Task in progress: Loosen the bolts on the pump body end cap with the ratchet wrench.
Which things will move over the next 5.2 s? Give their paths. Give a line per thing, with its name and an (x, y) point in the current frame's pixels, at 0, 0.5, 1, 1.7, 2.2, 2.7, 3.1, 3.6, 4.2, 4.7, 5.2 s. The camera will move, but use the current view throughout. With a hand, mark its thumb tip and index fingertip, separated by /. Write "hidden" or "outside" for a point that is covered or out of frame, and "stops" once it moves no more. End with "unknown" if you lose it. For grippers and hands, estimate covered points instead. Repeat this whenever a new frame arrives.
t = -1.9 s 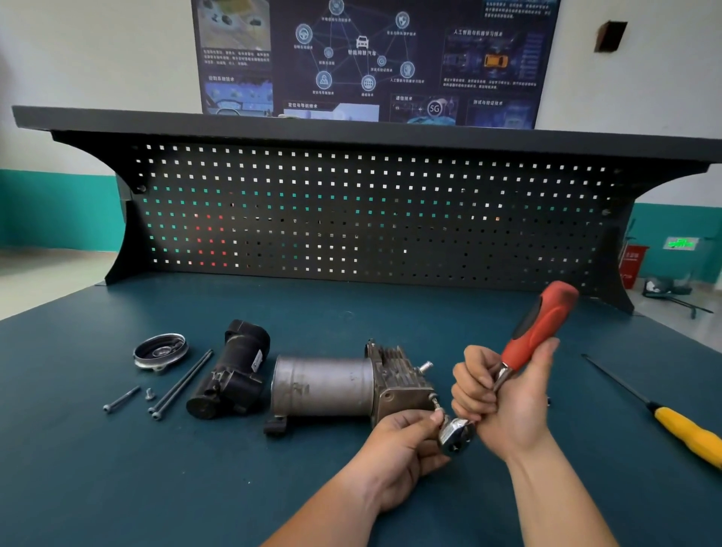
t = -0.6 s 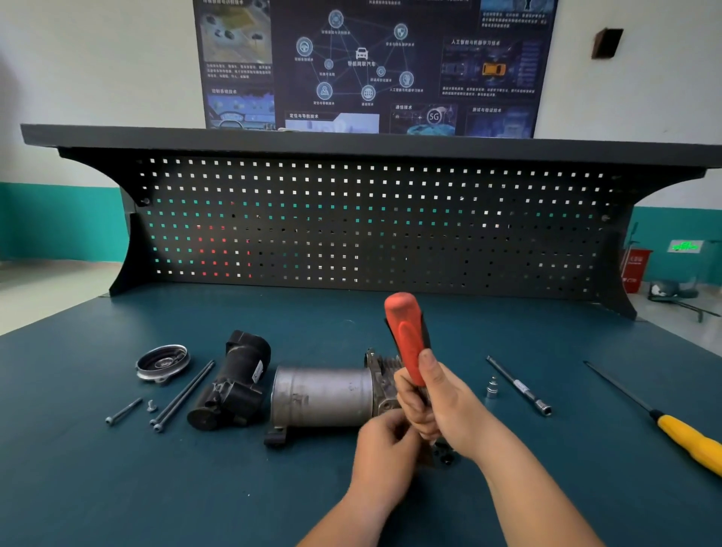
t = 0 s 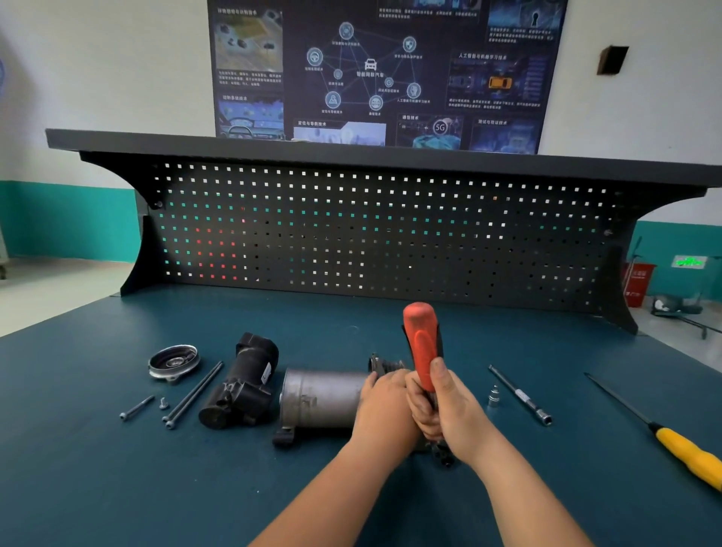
red-handled ratchet wrench: (431, 383) (419, 397) (409, 405) (449, 387) (492, 380) (510, 387) (513, 390) (524, 418) (527, 429) (520, 419) (394, 376)
left hand: (423, 404)/(421, 410) (409, 412)/(402, 425) (409, 453)/(418, 481) (445, 438)/(453, 451) (455, 439)/(453, 455) (452, 437)/(450, 459) (451, 432)/(453, 451) (448, 430)/(439, 448) (446, 434)/(448, 453) (444, 433)/(456, 455) (434, 444)/(454, 446)
right hand: (430, 360)/(427, 407) (420, 385)/(412, 426) (410, 395)/(404, 431) (470, 360)/(440, 413) (524, 333)/(479, 391) (555, 349)/(510, 400) (556, 352)/(507, 401) (579, 400)/(507, 424) (582, 415)/(512, 434) (569, 397)/(504, 425) (381, 360)/(402, 402)

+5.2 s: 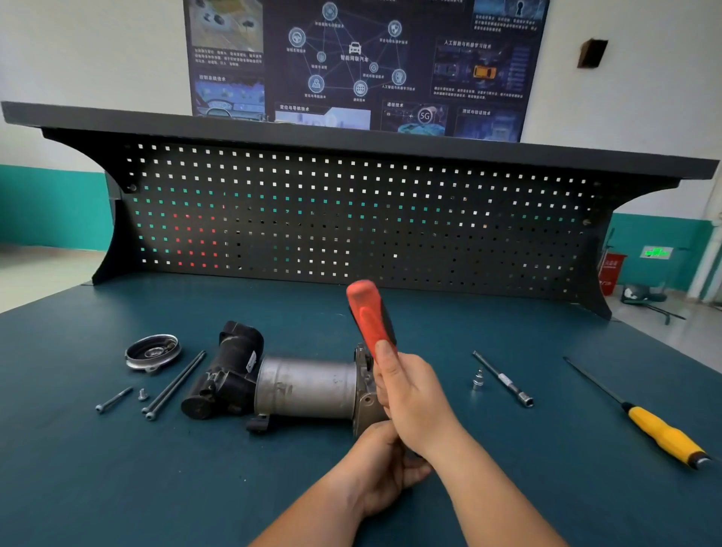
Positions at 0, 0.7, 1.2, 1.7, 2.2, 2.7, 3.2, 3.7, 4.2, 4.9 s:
red-handled ratchet wrench: (385, 361) (508, 429) (436, 357) (427, 362) (505, 430) (477, 374) (410, 361) (400, 371) (510, 414) (370, 380)
left hand: (421, 428)/(441, 429) (433, 413)/(433, 434) (431, 416)/(439, 434) (427, 424)/(438, 440) (433, 413)/(430, 436) (431, 410)/(444, 428) (422, 431)/(442, 434) (425, 431)/(441, 429) (433, 419)/(435, 436) (419, 414)/(431, 416)
right hand: (372, 345)/(392, 387) (567, 420)/(506, 433) (437, 310)/(429, 375) (422, 331)/(420, 382) (563, 418)/(508, 430) (505, 344)/(460, 386) (401, 338)/(400, 389) (398, 363)/(400, 397) (562, 401)/(500, 422) (348, 371)/(365, 413)

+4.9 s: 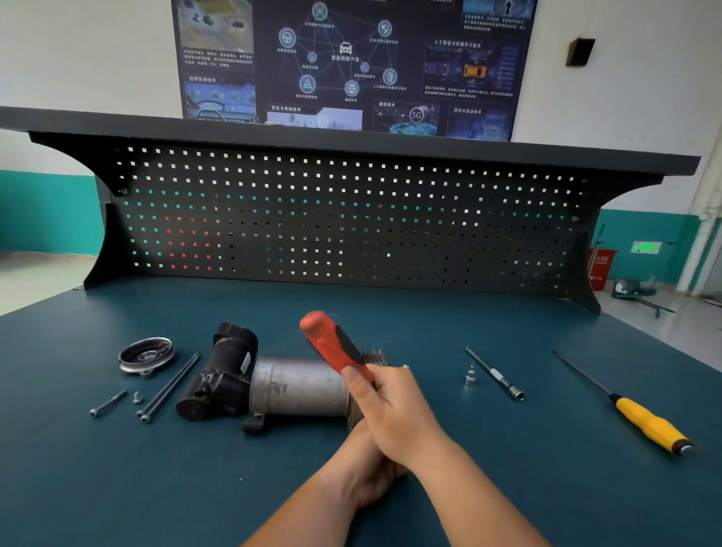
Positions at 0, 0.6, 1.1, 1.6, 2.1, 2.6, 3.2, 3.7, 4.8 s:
red-handled ratchet wrench: (362, 377) (497, 407) (459, 366) (387, 357) (492, 390) (426, 355) (492, 386) (499, 414) (451, 357)
left hand: (412, 410)/(423, 411) (423, 409)/(427, 420) (419, 410)/(426, 418) (416, 428)/(429, 425) (422, 413)/(426, 424) (416, 416)/(428, 427) (419, 408)/(432, 421) (418, 411)/(434, 420) (417, 413)/(417, 421)
right hand: (340, 368)/(357, 409) (548, 387)/(494, 410) (481, 335)/(444, 381) (376, 339)/(392, 380) (536, 365)/(482, 400) (427, 319)/(420, 372) (532, 357)/(481, 393) (547, 401)/(490, 418) (470, 322)/(444, 371)

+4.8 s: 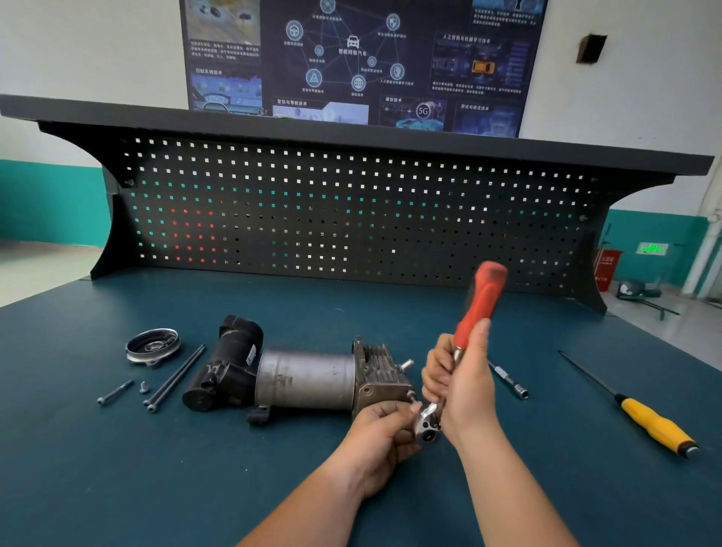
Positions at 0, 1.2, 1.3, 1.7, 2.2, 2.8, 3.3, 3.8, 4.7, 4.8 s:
red-handled ratchet wrench: (458, 353) (497, 382) (485, 370) (453, 357) (470, 363) (495, 385) (497, 417) (500, 390) (384, 357) (384, 356)
right hand: (479, 318)/(451, 366) (538, 362)/(481, 390) (521, 342)/(469, 379) (470, 327)/(444, 370) (495, 330)/(472, 338) (527, 332)/(519, 342) (521, 380)/(529, 393) (510, 344)/(527, 355) (349, 331)/(356, 319) (348, 329)/(355, 320)

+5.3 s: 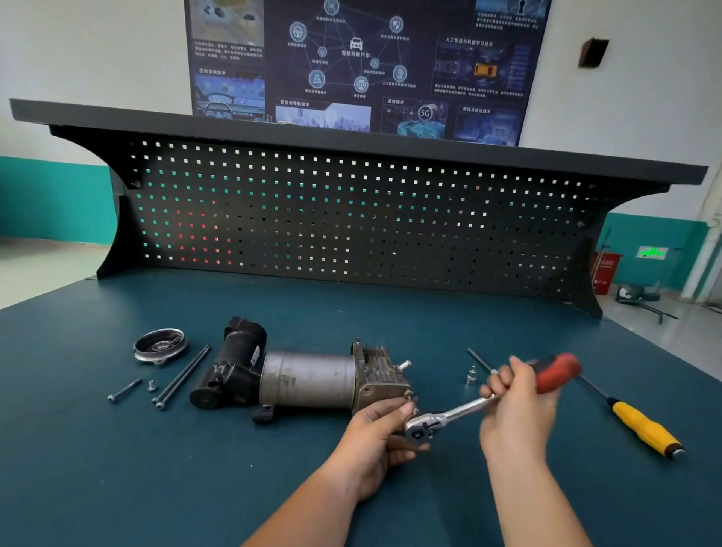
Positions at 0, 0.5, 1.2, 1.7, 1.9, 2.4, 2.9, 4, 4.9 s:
red-handled ratchet wrench: (493, 399) (482, 377) (420, 363) (493, 394) (490, 425) (497, 401) (451, 363) (495, 405) (429, 365)
right hand: (508, 360)/(528, 368) (485, 334)/(504, 335) (390, 328)/(399, 317) (505, 352)/(522, 359) (515, 395)/(521, 403) (512, 363)/(531, 369) (435, 321)/(455, 317) (512, 372)/(527, 379) (400, 331)/(410, 323)

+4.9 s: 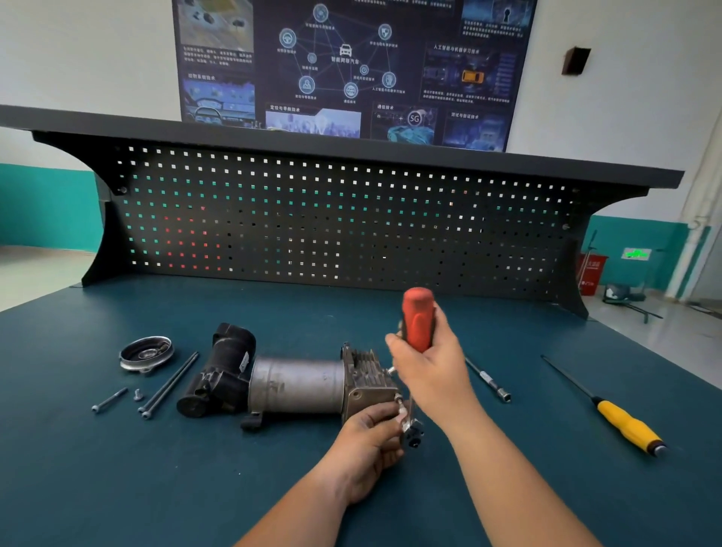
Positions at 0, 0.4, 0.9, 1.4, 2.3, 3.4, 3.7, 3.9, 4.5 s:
red-handled ratchet wrench: (415, 368) (484, 417) (470, 381) (417, 369) (475, 387) (482, 418) (482, 416) (479, 387) (359, 387)
right hand: (387, 335)/(396, 327) (501, 386)/(514, 396) (470, 334)/(493, 344) (390, 323)/(403, 325) (482, 344)/(499, 352) (498, 382)/(511, 397) (496, 383)/(509, 394) (486, 344)/(503, 350) (327, 367)/(328, 352)

